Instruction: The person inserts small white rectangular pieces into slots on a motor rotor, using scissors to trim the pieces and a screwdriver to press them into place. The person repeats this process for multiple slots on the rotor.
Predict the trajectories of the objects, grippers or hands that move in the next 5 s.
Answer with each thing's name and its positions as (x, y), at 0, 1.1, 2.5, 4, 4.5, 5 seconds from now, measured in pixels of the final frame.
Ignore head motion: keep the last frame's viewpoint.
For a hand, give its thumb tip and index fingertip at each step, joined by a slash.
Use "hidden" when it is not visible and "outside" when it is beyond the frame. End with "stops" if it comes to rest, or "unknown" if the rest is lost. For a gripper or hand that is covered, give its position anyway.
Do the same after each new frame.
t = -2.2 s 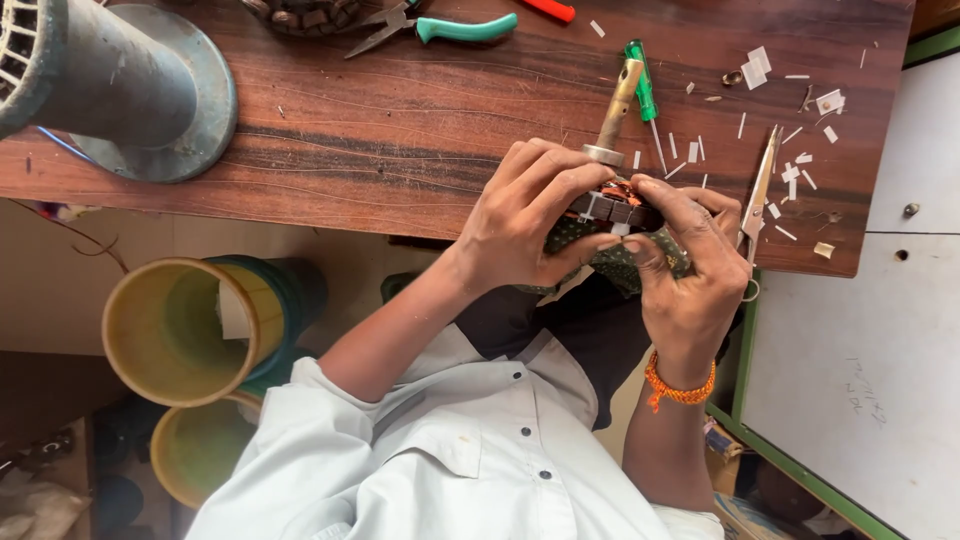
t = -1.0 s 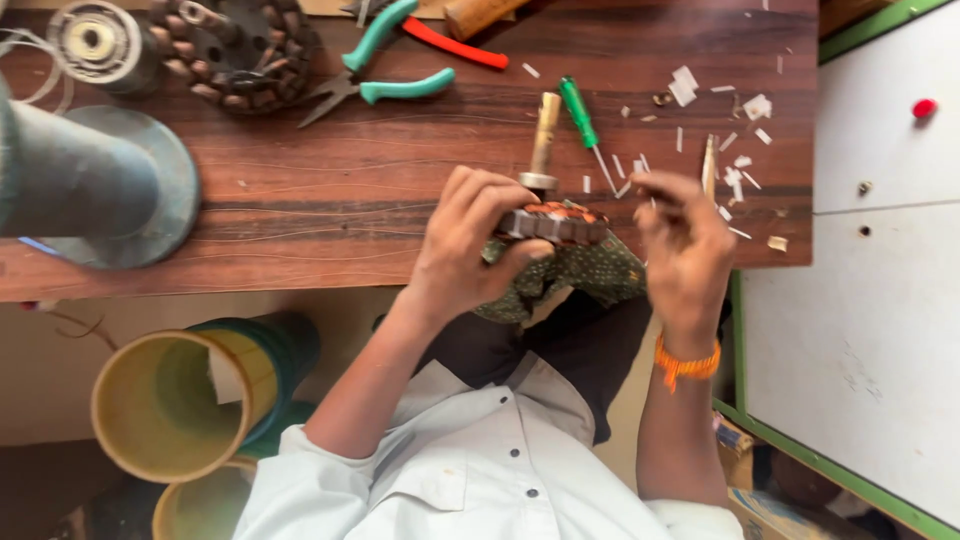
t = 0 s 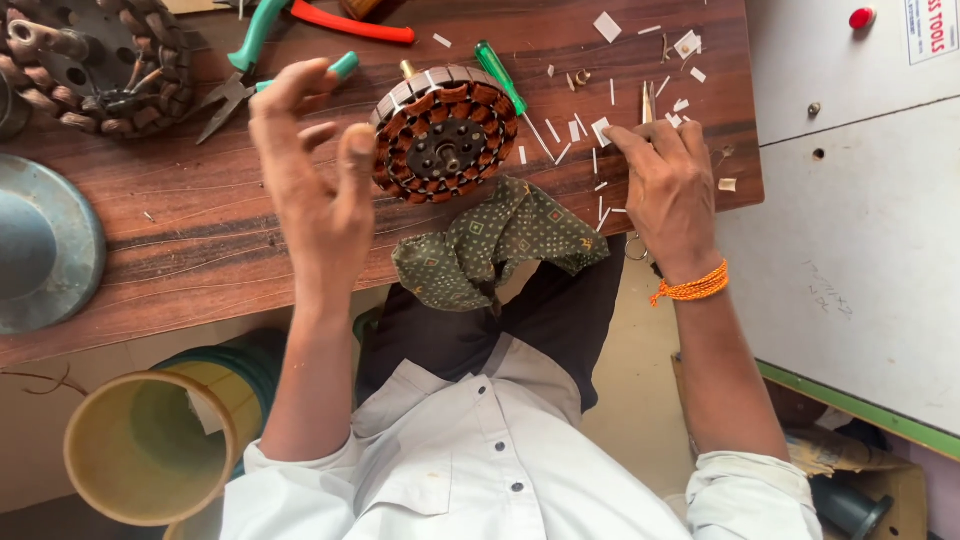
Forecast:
steel scissors: (646, 108) (646, 108) (646, 108) (571, 298) (677, 255) (664, 280)
green patterned cloth: (492, 243) (518, 257) (223, 173) stops
small white rectangular piece: (603, 132) (626, 305) (545, 323) (558, 235) (550, 279) (577, 303)
left hand: (364, 126)/(324, 80) (614, 320)/(609, 300) (535, 319)/(542, 313) (559, 220)/(557, 226) (554, 287)/(553, 241) (569, 306)/(568, 295)
right hand: (628, 155)/(611, 122) (604, 315)/(632, 312) (643, 276)/(652, 280) (571, 380)/(549, 350) (591, 309)/(593, 263) (577, 303)/(588, 281)

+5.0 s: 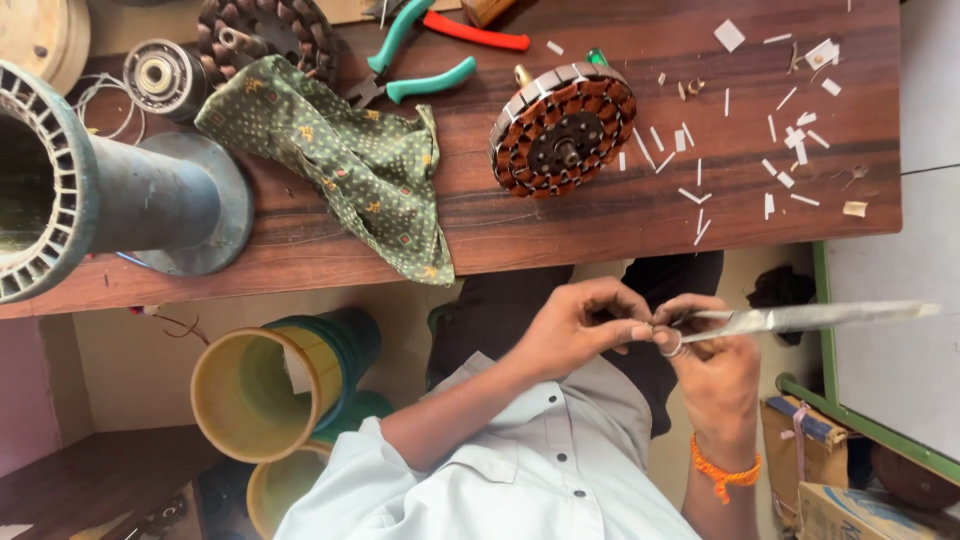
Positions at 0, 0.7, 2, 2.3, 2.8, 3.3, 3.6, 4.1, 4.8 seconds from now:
steel scissors: (758, 321) (741, 295) (631, 335) (675, 312) (689, 307) (620, 337) (607, 322) (650, 313) (638, 328)
small white rectangular piece: (654, 328) (646, 287) (621, 265) (626, 244) (630, 252) (633, 248) (630, 267) (652, 280) (642, 264)
left hand: (644, 331)/(645, 320) (646, 281)/(655, 266) (619, 249)/(620, 253) (610, 242)/(611, 239) (618, 245)/(625, 236) (623, 251)/(633, 217) (620, 265)/(624, 255) (645, 272)/(642, 275) (622, 259)/(631, 251)
right hand: (654, 330)/(669, 309) (643, 334)/(650, 301) (620, 416)/(615, 388) (628, 406)/(626, 350) (645, 393)/(629, 330) (596, 437)/(572, 359) (563, 417)/(565, 337) (579, 399)/(586, 356) (598, 422)/(590, 347)

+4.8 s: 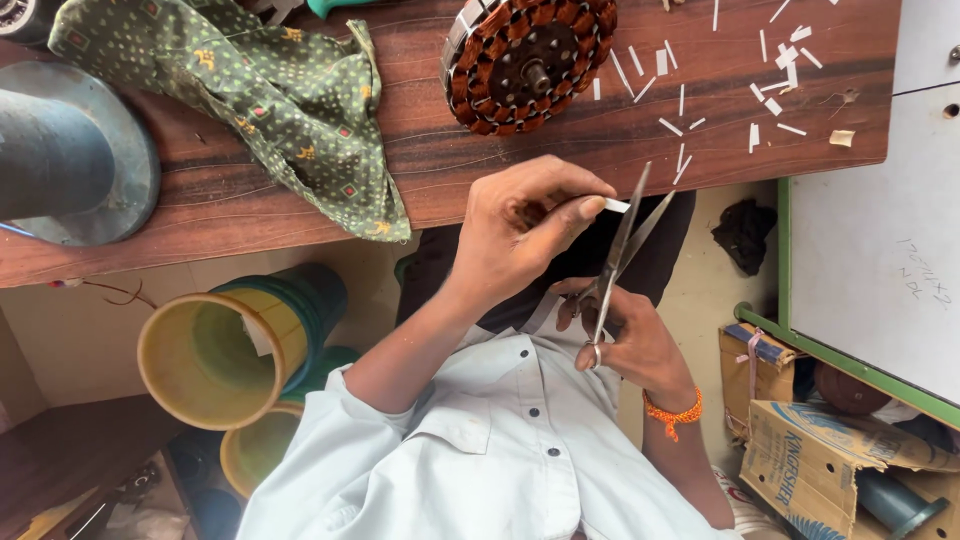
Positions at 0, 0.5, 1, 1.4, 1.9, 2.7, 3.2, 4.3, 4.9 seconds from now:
steel scissors: (609, 273) (602, 265) (606, 265) (616, 260) (758, 161) (733, 106) stops
small white rectangular piece: (615, 206) (620, 200) (627, 192) (634, 187) (581, 191) (582, 187) (595, 185) (621, 184) (601, 205)
left hand: (593, 201)/(603, 192) (607, 198)/(613, 191) (614, 187)/(621, 187) (624, 178)/(629, 184) (571, 185)/(587, 172) (572, 189)/(574, 178) (585, 185)/(579, 183) (604, 191)/(604, 172) (591, 209)/(592, 203)
right hand: (569, 370)/(559, 293) (563, 348)/(560, 292) (563, 349)/(563, 293) (575, 343)/(576, 306) (749, 238)/(786, 172) (583, 186)/(593, 176) (597, 178)/(611, 178) (616, 180)/(632, 163) (593, 204)/(617, 200)

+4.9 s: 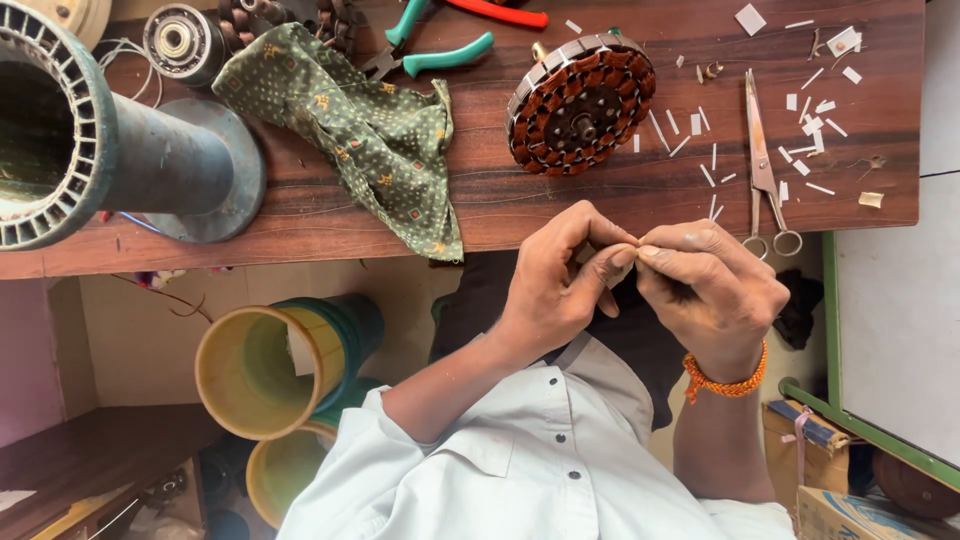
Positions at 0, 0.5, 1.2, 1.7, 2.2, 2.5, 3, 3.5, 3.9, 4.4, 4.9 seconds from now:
copper-wound motor rotor with shaft: (581, 106) (581, 106) (581, 106) (581, 106) (600, 109) (585, 144) (573, 159) (606, 137) (590, 122) (596, 139) (601, 136)
small white rectangular piece: (636, 249) (616, 241) (612, 240) (647, 217) (685, 192) (628, 185) (592, 211) (608, 188) (602, 168) (612, 184) (624, 182)
left hand: (627, 251)/(628, 246) (604, 247)/(596, 237) (600, 242)/(600, 228) (598, 299)/(589, 281) (606, 87)/(607, 5) (566, 158)/(573, 93) (579, 182)/(589, 115) (587, 169)/(624, 110) (581, 154)/(596, 92) (583, 170)/(599, 105) (588, 174)/(611, 105)
right hand: (629, 248)/(651, 244) (622, 235)/(627, 219) (612, 240)/(622, 225) (616, 285)/(615, 291) (693, 199)/(693, 182) (629, 182)/(644, 181) (595, 202)/(610, 213) (619, 183)/(629, 194) (614, 162)/(621, 171) (619, 175)/(628, 184) (623, 177)/(639, 180)

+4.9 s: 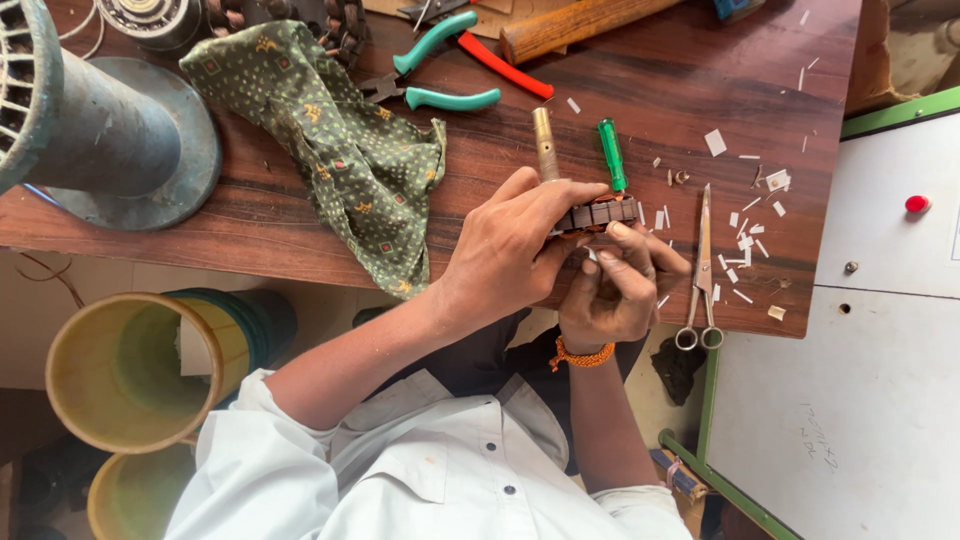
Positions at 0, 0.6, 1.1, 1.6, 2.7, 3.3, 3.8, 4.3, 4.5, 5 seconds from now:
copper-wound motor rotor with shaft: (588, 216) (585, 209) (593, 208) (594, 205) (596, 224) (604, 220) (605, 219) (580, 257) (575, 262) (574, 252)
small white rectangular piece: (591, 253) (601, 253) (649, 227) (611, 219) (610, 241) (616, 236) (600, 256) (584, 276) (584, 283) hidden
left hand: (562, 240)/(599, 188) (558, 229)/(594, 183) (586, 227)/(605, 186) (584, 222)/(606, 183) (591, 244)/(607, 198) (606, 242)/(608, 196) (594, 244)/(611, 198) (579, 290)/(573, 218) (583, 287)/(563, 235) (572, 277)/(559, 227)
right hand: (591, 249)/(604, 255) (600, 260)/(616, 249) (649, 222)/(667, 223) (624, 217)/(622, 215) (618, 246)/(631, 247) (628, 241)/(634, 245) (616, 236)/(611, 228) (578, 283)/(615, 237) (580, 281)/(607, 248) (659, 284)/(664, 243)

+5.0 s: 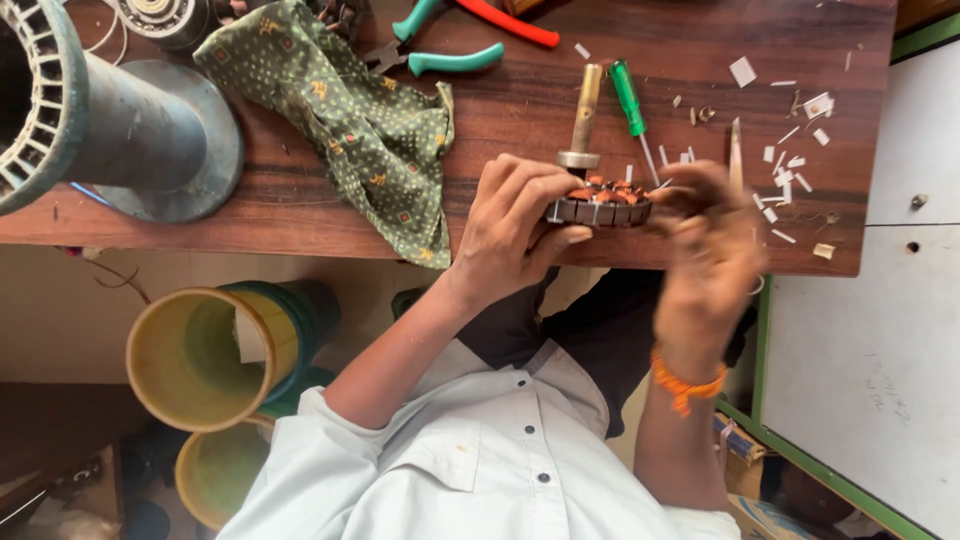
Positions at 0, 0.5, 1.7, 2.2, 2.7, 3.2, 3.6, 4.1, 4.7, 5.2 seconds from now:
copper-wound motor rotor with shaft: (593, 204) (589, 194) (608, 223) (611, 222) (607, 214) (592, 186) (593, 191) (589, 167) (580, 171) (579, 209)
green-handled screwdriver: (630, 108) (620, 91) (727, 304) (748, 235) (795, 189) (767, 207) (724, 243) (770, 222) (772, 208) (664, 287)
left hand: (593, 231)/(575, 179) (584, 222)/(575, 168) (609, 267)/(626, 202) (624, 260)/(635, 209) (630, 257)/(635, 200) (597, 217)/(603, 158) (598, 214)/(623, 158) (587, 187)/(609, 135) (579, 201)/(594, 141) (570, 245)/(594, 158)
right hand: (683, 226)/(688, 184) (624, 115)/(637, 51) (661, 285)/(698, 258) (665, 215)/(699, 199) (713, 201)/(741, 161) (699, 203)/(731, 176) (643, 211)/(676, 201) (691, 184)/(702, 176) (863, 248)/(783, 163) (627, 291)/(645, 241)

